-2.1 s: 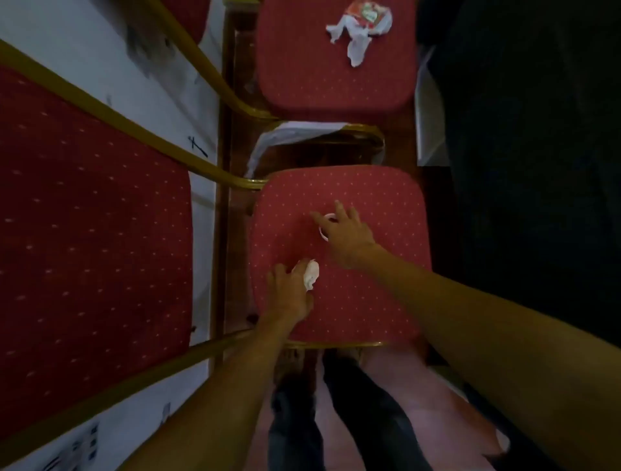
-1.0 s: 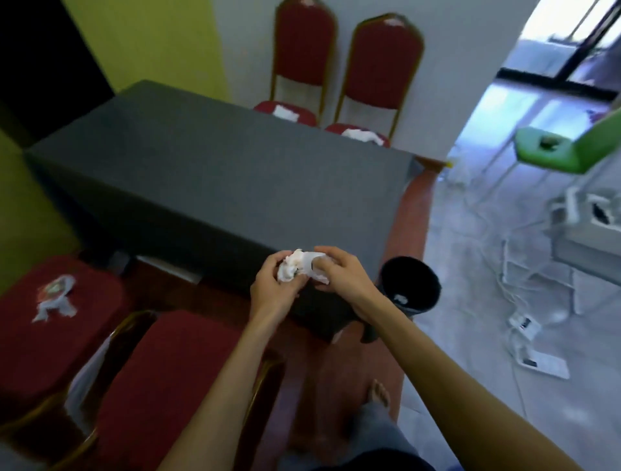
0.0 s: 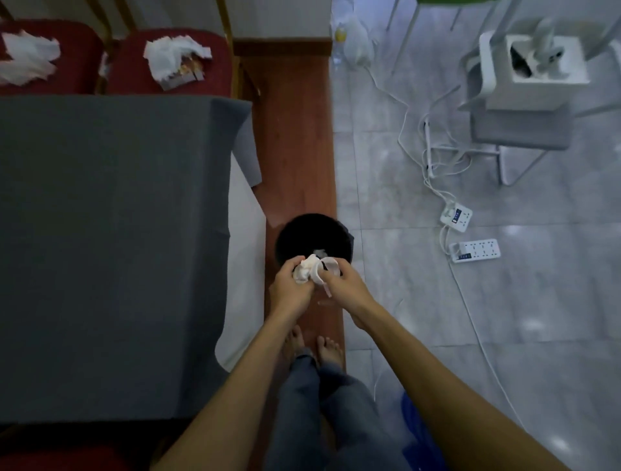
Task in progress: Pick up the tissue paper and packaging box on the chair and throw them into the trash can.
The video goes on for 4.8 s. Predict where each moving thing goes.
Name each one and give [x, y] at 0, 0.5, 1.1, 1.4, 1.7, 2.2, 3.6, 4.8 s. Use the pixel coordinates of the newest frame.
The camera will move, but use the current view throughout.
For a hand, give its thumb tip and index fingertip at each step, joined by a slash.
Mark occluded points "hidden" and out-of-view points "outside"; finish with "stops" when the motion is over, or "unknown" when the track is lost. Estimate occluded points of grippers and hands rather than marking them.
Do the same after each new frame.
curled white paper strip: [326, 271] [313, 267] hidden hidden hidden hidden hidden hidden
left hand: [320, 276]/[308, 258] [307, 268]/[297, 251] [257, 264]/[253, 235] [78, 348]/[67, 311] outside outside outside outside
right hand: [319, 266]/[319, 262] [318, 261]/[327, 254] [275, 261]/[275, 247] [121, 298]/[114, 291] outside outside outside outside

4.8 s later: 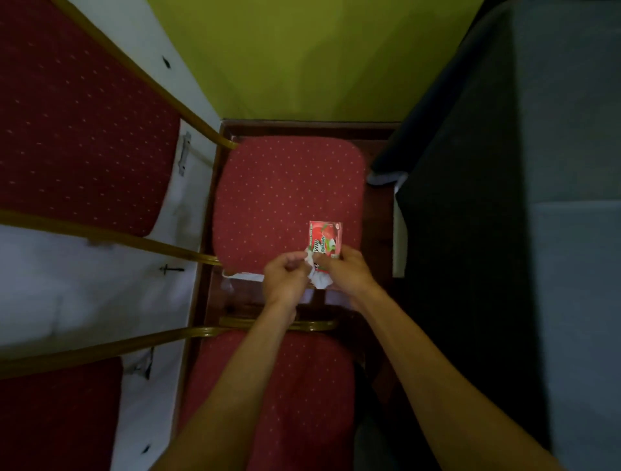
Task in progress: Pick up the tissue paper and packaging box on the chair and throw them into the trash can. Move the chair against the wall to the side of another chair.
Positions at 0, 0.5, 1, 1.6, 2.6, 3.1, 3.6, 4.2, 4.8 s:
red packet with white tissue: [323, 249] outside hidden hidden outside outside hidden hidden hidden
red chair with gold frame: [267, 398] [267, 398] [267, 398] [267, 398] [267, 398] [267, 398] [267, 398] [267, 398] [218, 417]
left hand: [307, 268]/[308, 257] outside outside outside outside outside outside outside outside
right hand: [314, 260]/[314, 255] outside outside outside outside outside outside outside outside

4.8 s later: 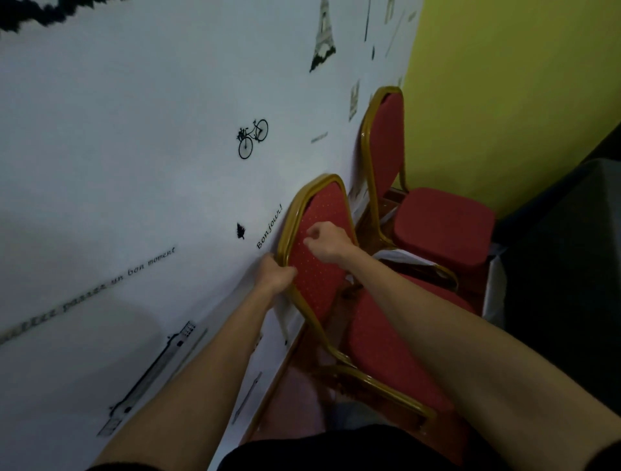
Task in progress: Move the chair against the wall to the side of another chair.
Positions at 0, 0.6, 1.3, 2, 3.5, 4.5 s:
red chair with gold frame: [364, 325] [366, 319] [406, 339] [433, 381] [434, 389] [488, 402]
left hand: [295, 274]/[288, 262] [301, 267]/[300, 248] [340, 320]/[345, 304] [382, 387]/[388, 361] [393, 421]/[397, 387] [388, 187]/[392, 179]
right hand: [308, 239]/[308, 234] [295, 204]/[299, 211] [347, 239]/[349, 255] [389, 288]/[395, 304] [400, 314]/[405, 336] [417, 185]/[425, 185]

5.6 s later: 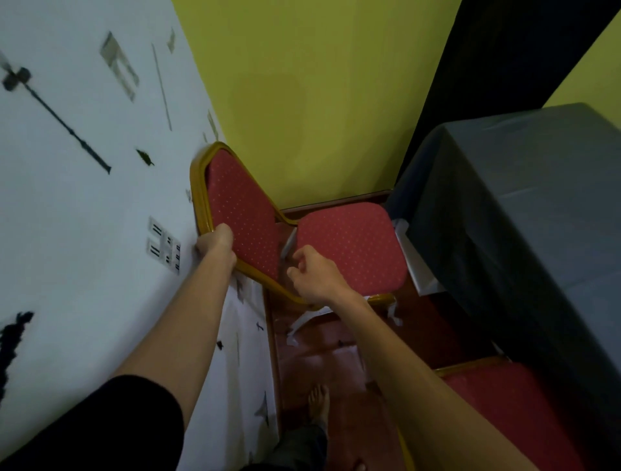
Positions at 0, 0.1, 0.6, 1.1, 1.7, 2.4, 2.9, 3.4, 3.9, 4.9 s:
red chair with gold frame: [500, 418] [500, 418] [500, 418] [500, 418] [500, 418] [468, 438] [465, 439] [444, 432] [412, 394] [408, 387]
red chair with gold frame: [312, 248] [312, 244] [334, 247] [352, 246] [351, 244] [349, 234] stops
left hand: [231, 235]/[225, 236] [233, 235]/[226, 240] [269, 238]/[270, 223] [299, 238]/[301, 226] [303, 234]/[293, 229] outside outside outside outside/[347, 432] outside/[336, 424]
right hand: [290, 266]/[295, 256] [289, 261]/[294, 252] [301, 266]/[306, 261] [287, 260]/[311, 238] [312, 270]/[321, 264] outside outside outside outside outside

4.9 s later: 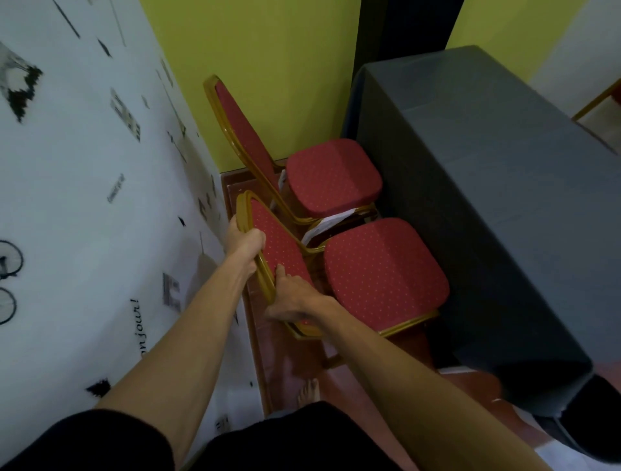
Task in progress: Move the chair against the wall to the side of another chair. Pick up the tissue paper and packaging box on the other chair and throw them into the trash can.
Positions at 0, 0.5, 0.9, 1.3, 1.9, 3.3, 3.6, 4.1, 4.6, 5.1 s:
red chair with gold frame: [349, 277] [348, 279] [353, 283] [399, 290] stops
left hand: [260, 245]/[259, 220] [260, 244]/[262, 221] [286, 253]/[258, 215] [487, 328]/[484, 301] outside outside outside outside outside outside
right hand: [269, 315]/[283, 261] [258, 319]/[282, 261] [305, 309]/[318, 288] [501, 351]/[497, 334] outside outside outside outside outside outside

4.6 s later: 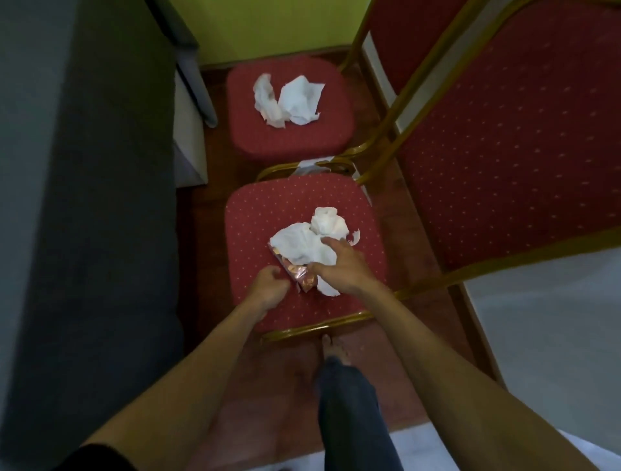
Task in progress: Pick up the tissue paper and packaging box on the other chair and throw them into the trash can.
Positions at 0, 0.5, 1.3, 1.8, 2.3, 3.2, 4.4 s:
orange snack box with white tissues: [310, 249] [302, 258] outside outside outside outside hidden
left hand: [290, 280]/[291, 274] [299, 257]/[295, 263] outside outside outside outside [242, 94]/[249, 88]
right hand: [309, 263]/[321, 236] [310, 246]/[310, 235] outside outside outside/[102, 462] outside [314, 114]/[310, 117]

